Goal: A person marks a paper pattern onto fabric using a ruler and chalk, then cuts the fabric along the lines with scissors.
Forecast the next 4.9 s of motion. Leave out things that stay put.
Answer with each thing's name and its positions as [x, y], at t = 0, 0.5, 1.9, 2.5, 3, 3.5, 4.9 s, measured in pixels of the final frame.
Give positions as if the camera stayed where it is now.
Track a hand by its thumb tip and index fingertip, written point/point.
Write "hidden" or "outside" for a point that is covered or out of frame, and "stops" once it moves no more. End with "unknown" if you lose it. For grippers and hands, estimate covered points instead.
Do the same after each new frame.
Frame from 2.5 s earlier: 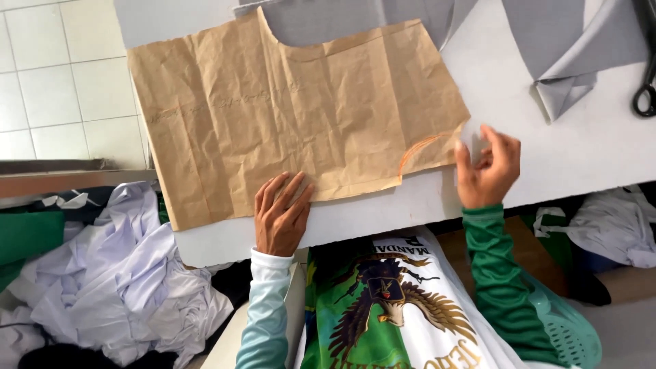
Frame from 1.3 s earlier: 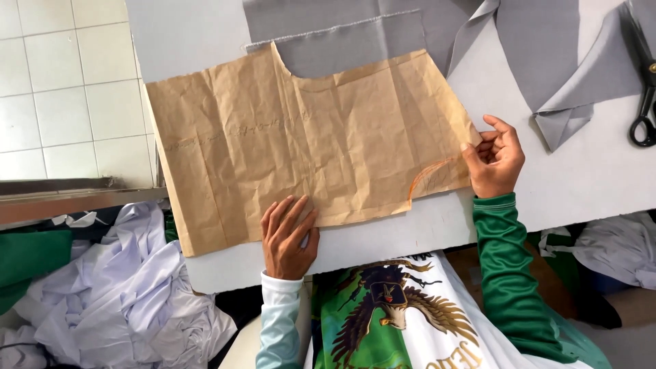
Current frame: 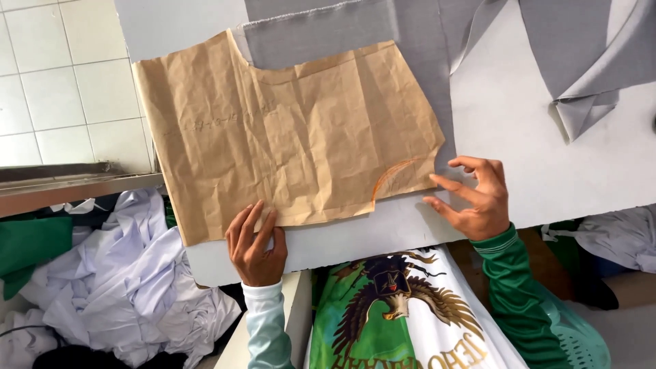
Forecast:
left hand: [269, 223]/[276, 212] [294, 225]/[297, 201] [316, 207]/[307, 195] [367, 209]/[364, 191] [365, 203]/[369, 198] [364, 204]/[368, 201] [363, 204]/[362, 204]
right hand: [428, 190]/[432, 174] [423, 188]/[423, 176] [427, 117]/[440, 124] [430, 123]/[443, 124] [422, 186]/[419, 180] [424, 188]/[421, 188] [420, 191]/[416, 191]

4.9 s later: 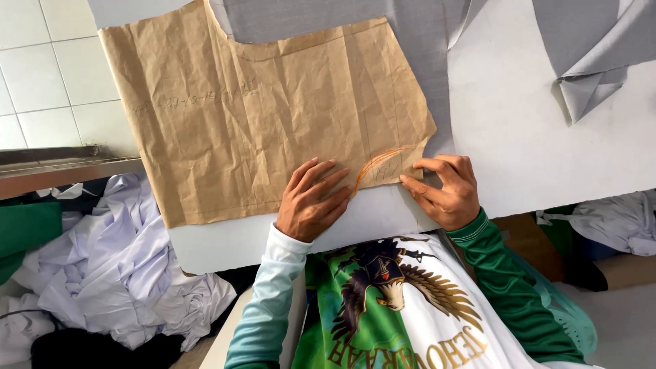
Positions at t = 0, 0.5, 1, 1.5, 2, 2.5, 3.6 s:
left hand: [350, 192]/[349, 192] [350, 195]/[348, 194] [350, 186]/[346, 186] [349, 191]/[344, 176] [337, 206]/[335, 201] [335, 204]/[336, 202] [345, 179]/[338, 134]

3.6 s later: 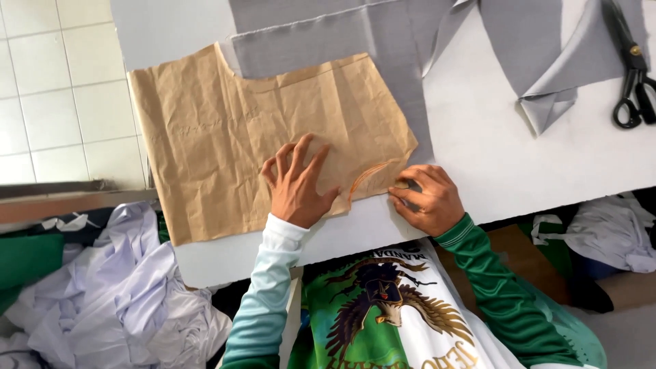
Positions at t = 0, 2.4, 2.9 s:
dark round pattern weight: hidden outside [263, 142]
left hand: [335, 192]/[327, 150] [336, 182]/[331, 143] [351, 174]/[342, 154]
right hand: [392, 195]/[392, 191] [432, 29]/outside [274, 162]/[262, 119]

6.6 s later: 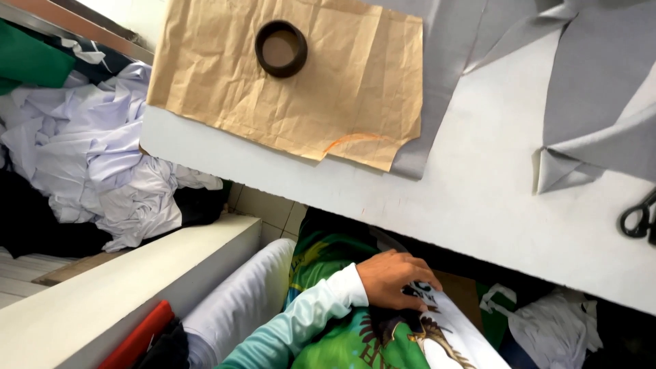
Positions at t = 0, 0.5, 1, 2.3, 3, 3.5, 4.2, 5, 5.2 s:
brown paper pattern: [287, 70] [287, 70] [287, 70] [293, 71] [301, 66] stops
wooden ruler: hidden hidden [314, 86] [345, 64] stops
orange tailor's chalk: hidden [570, 329] [285, 211] [389, 204] [394, 204] [394, 204] [385, 203] [389, 205] [390, 207]
left hand: [422, 309]/[439, 290] [270, 83]/[272, 67] [294, 40]/[308, 28] [387, 39]/[383, 17] [390, 23]/[380, 15] [390, 26]/[384, 14] [368, 157]/[383, 160] [362, 162]/[377, 166] [363, 161]/[379, 167]

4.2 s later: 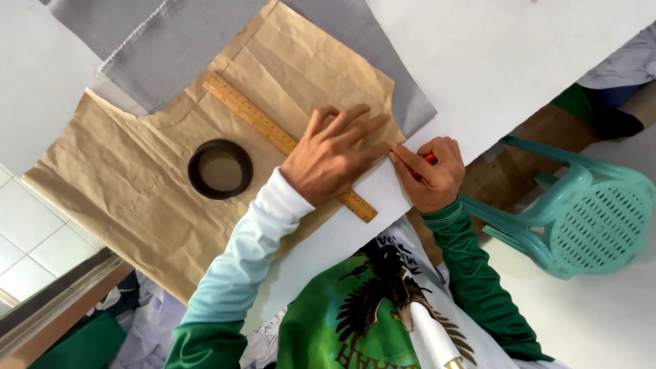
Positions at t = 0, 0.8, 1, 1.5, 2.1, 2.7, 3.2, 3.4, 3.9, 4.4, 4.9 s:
wooden ruler: [287, 145] [287, 145] [287, 145] [287, 145] [281, 172] [296, 157] [293, 151] [290, 150] [288, 146] [287, 141] [288, 140]
orange tailor's chalk: [426, 162] [433, 162] [435, 162] [432, 162] [394, 235] [387, 236] [387, 234] [386, 232] stops
left hand: [375, 155]/[390, 143] [372, 160]/[387, 149] [373, 159]/[390, 148] [365, 152]/[382, 145] [312, 171]/[271, 142] [319, 169]/[284, 129] [319, 168]/[281, 126] [317, 167]/[275, 127] [314, 163]/[269, 124] stops
right hand: [394, 150]/[397, 145] [403, 146]/[403, 141] [404, 147]/[406, 139] [400, 148]/[402, 144] [355, 225]/[375, 217] [352, 223]/[370, 217] [355, 220]/[369, 217] [356, 218]/[368, 215] [356, 214]/[367, 212] stops

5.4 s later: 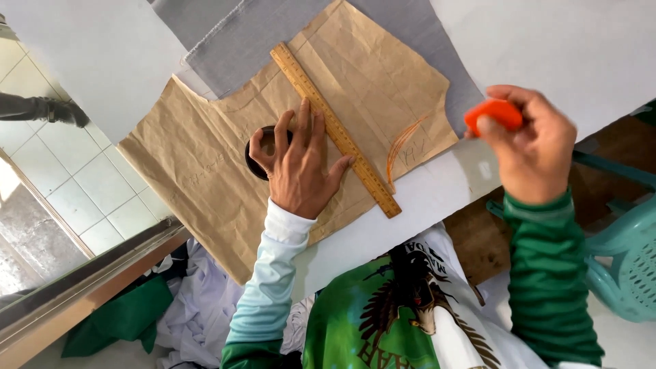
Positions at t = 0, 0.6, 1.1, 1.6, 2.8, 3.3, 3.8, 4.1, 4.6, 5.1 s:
brown paper pattern: [287, 139] [284, 144] [284, 145] [285, 149] [280, 148] stops
wooden ruler: [336, 130] [335, 132] [333, 132] [332, 130] [332, 127] [331, 126] [333, 132] [337, 128] [394, 144] [556, 33]
orange tailor's chalk: [492, 117] [415, 31] hidden hidden hidden [410, 191] [442, 227] [430, 222] [491, 201] [638, 162]
left hand: [357, 153]/[318, 117] [350, 160]/[313, 117] [349, 160]/[312, 120] [349, 161]/[312, 119] [346, 159]/[314, 119] [347, 157]/[312, 116] [347, 160]/[316, 120] [349, 156]/[320, 116] [337, 156]/[326, 142] [382, 148]/[370, 132]
right hand: [480, 121]/[487, 97] [413, 27]/[413, 36] [343, 46]/[337, 44] [305, 29]/[312, 24] [362, 64]/[371, 64] [399, 194]/[403, 171] [440, 223]/[430, 215] [392, 218]/[417, 206] [455, 203]/[481, 203] [591, 161]/[595, 168]

